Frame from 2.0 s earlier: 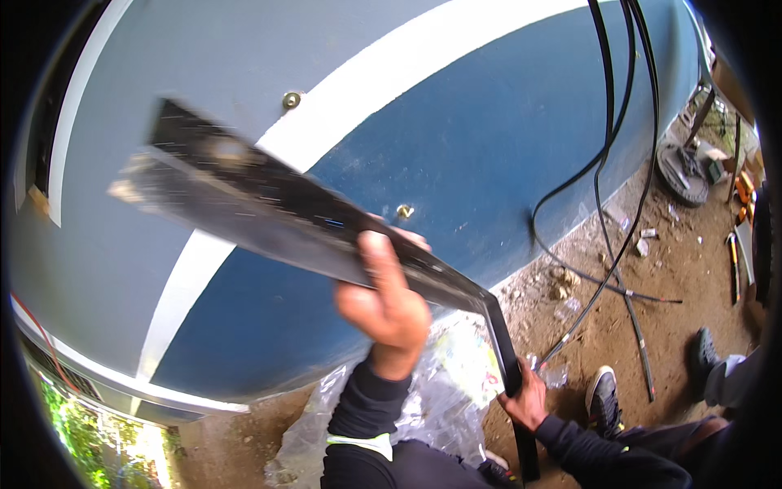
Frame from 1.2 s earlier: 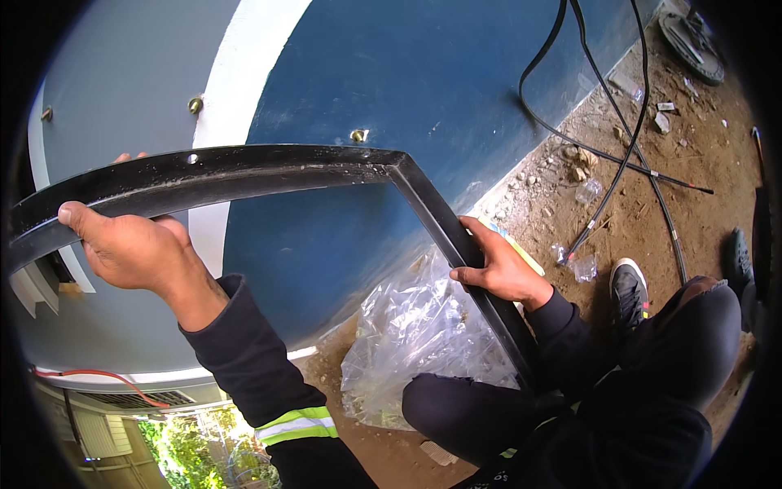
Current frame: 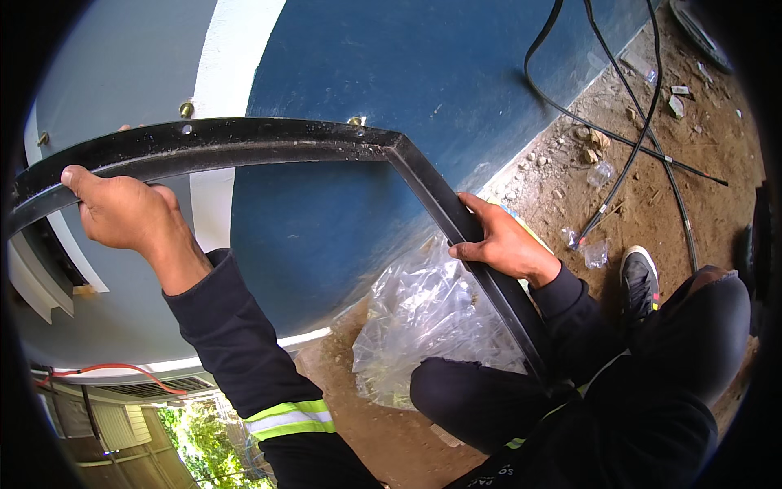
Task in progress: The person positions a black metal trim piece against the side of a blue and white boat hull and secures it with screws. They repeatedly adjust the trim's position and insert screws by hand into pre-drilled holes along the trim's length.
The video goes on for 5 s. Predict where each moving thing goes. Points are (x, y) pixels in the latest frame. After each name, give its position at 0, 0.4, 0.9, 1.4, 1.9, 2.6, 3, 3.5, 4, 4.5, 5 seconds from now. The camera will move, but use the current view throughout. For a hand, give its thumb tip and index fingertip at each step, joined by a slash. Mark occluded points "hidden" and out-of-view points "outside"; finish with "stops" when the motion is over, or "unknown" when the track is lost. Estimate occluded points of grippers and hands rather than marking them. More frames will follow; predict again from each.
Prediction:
black L-shaped metal bracket: (291, 139) (292, 139) (292, 138) (279, 137) (258, 132) (260, 129) (263, 128) (261, 124) (250, 128) (237, 129) (231, 133)
left hand: (73, 174)/(103, 143) (71, 177)/(101, 146) (72, 180)/(99, 151) (77, 172)/(115, 157) (76, 156)/(119, 131) (120, 131)/(118, 121) (147, 125)/(120, 127) (140, 126)/(132, 123) (96, 117)/(97, 126) (54, 142)/(52, 136) (57, 142)/(38, 152)
right hand: (451, 250)/(459, 197) (451, 248)/(456, 196) (453, 250)/(457, 196) (457, 248)/(456, 197) (455, 247)/(462, 195) (455, 243)/(462, 193) (456, 241)/(464, 190) (459, 240)/(462, 193) (465, 238)/(463, 195) (479, 233)/(477, 183) (478, 235)/(475, 194)

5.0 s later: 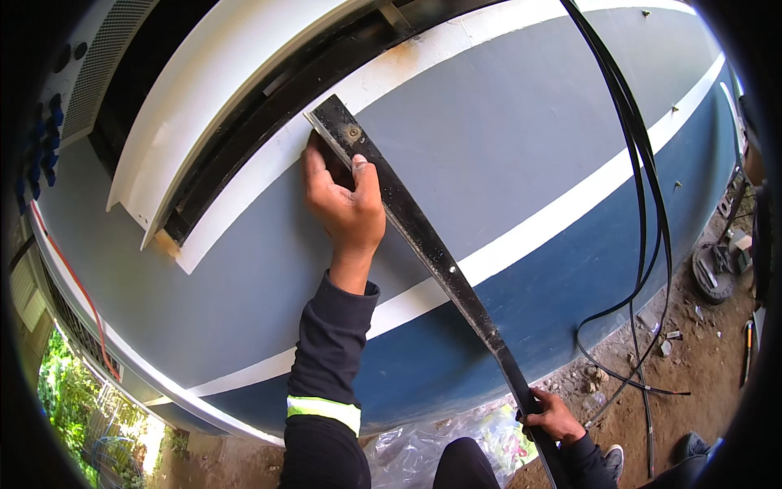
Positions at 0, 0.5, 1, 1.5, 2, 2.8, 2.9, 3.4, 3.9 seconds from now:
black L-shaped metal bracket: (469, 306) (470, 305) (472, 304) (461, 309) (461, 308) (465, 312) (465, 311) (466, 307) (473, 322)
left hand: (356, 154)/(321, 118) (351, 160)/(315, 124) (361, 170)/(317, 156) (435, 277)/(402, 257) (434, 277)/(403, 254) (428, 268)/(399, 261) (428, 267)/(399, 261) (403, 243)/(374, 231) (450, 248)/(455, 226)

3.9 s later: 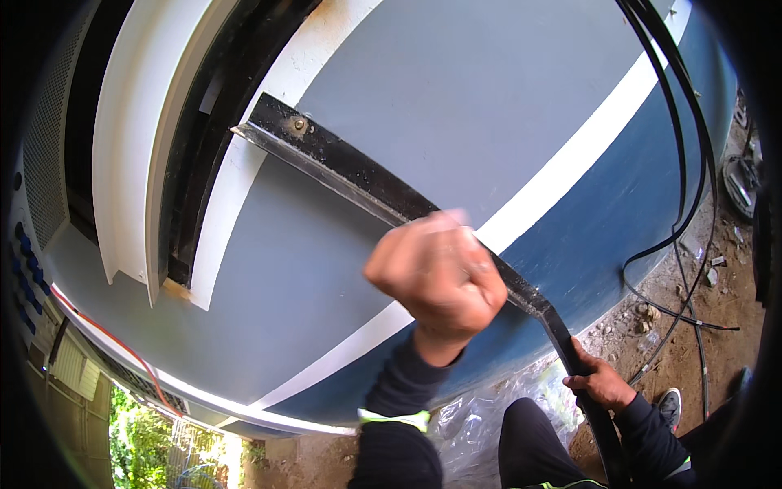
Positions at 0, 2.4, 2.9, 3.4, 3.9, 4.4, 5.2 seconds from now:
black L-shaped metal bracket: (511, 281) (498, 273) (476, 262) (483, 276) (495, 267) (500, 273) (501, 277)
left hand: (455, 226)/(449, 205) (340, 132)/(379, 106) unknown
right hand: (564, 384)/(574, 338) (570, 380)/(577, 337) (573, 374)/(572, 343) (576, 373)/(573, 338) (576, 368)/(572, 335) (581, 363)/(582, 338) (569, 369)/(567, 367)

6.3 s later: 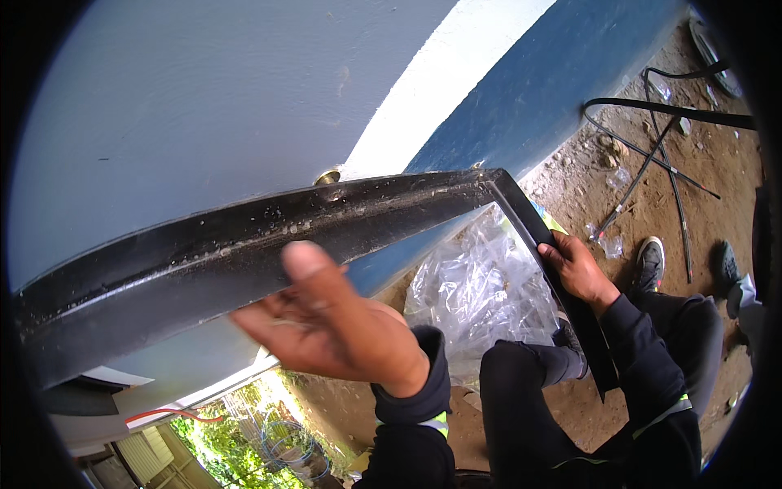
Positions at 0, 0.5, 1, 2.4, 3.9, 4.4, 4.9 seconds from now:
black L-shaped metal bracket: (409, 203) (413, 191) (409, 201) (401, 206) (395, 210) (385, 199) (392, 190)
left hand: (272, 241)/(222, 234) (341, 203)/(302, 191) (334, 211)/(293, 194) (330, 210)/(307, 194) (302, 229)/(243, 198) (302, 221)/(302, 213) (293, 208)/(296, 217)

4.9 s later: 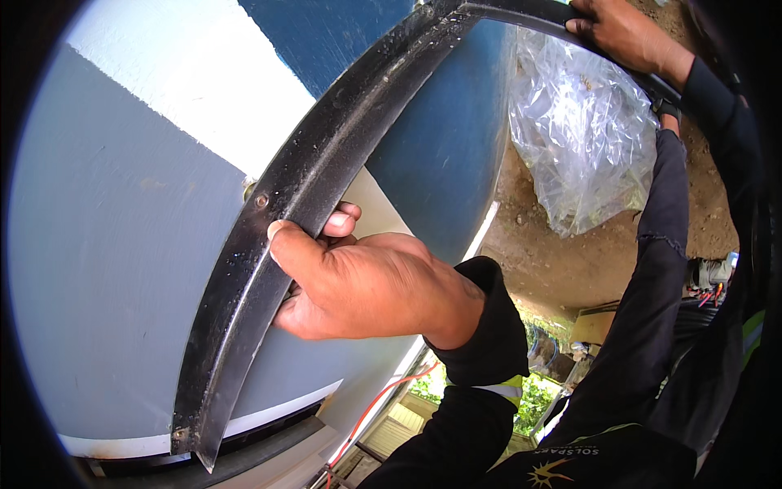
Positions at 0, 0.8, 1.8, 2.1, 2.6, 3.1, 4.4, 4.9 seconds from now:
black L-shaped metal bracket: (354, 112) (368, 108) (378, 101) (368, 97) (363, 98) (390, 73) (366, 126) (356, 131)
left hand: (266, 228)/(280, 226) (276, 223)/(290, 230) (237, 263)/(310, 254) (231, 262)/(303, 238) (228, 257)/(315, 244) (159, 378)/(152, 411) (124, 294)/(92, 373) (119, 299)/(94, 370)
right hand: (571, 28)/(584, 30) (565, 31)/(576, 31) (633, 80)/(655, 115) (638, 51)/(669, 89) (632, 58)/(666, 99) (634, 58)/(667, 92) (312, 78)/(300, 6) (288, 82)/(313, 24)

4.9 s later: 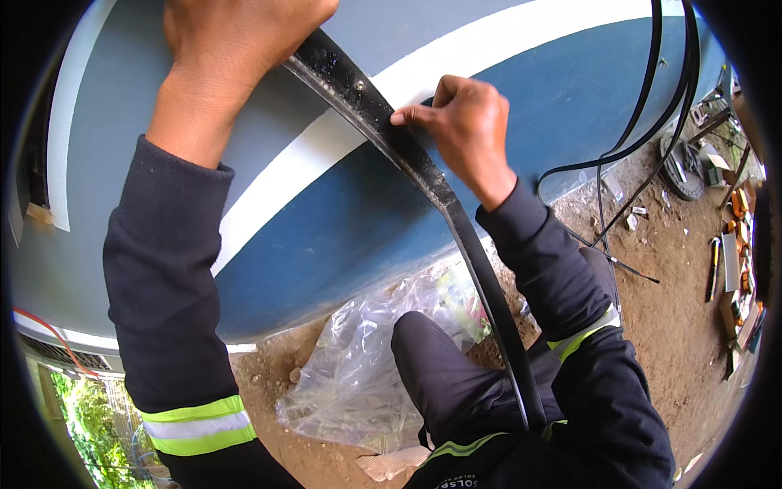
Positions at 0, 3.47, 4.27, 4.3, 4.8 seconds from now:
black L-shaped metal bracket: (397, 144) (377, 154) (384, 158) (383, 156) (384, 145)
left hand: outside outside (356, 144)/(324, 157) (358, 141)/(324, 156) (362, 134)/(331, 147)
right hand: (399, 106)/(442, 117) (468, 275)/(456, 287) (477, 278)/(469, 294) (474, 281)/(467, 297) (475, 268)/(467, 286)

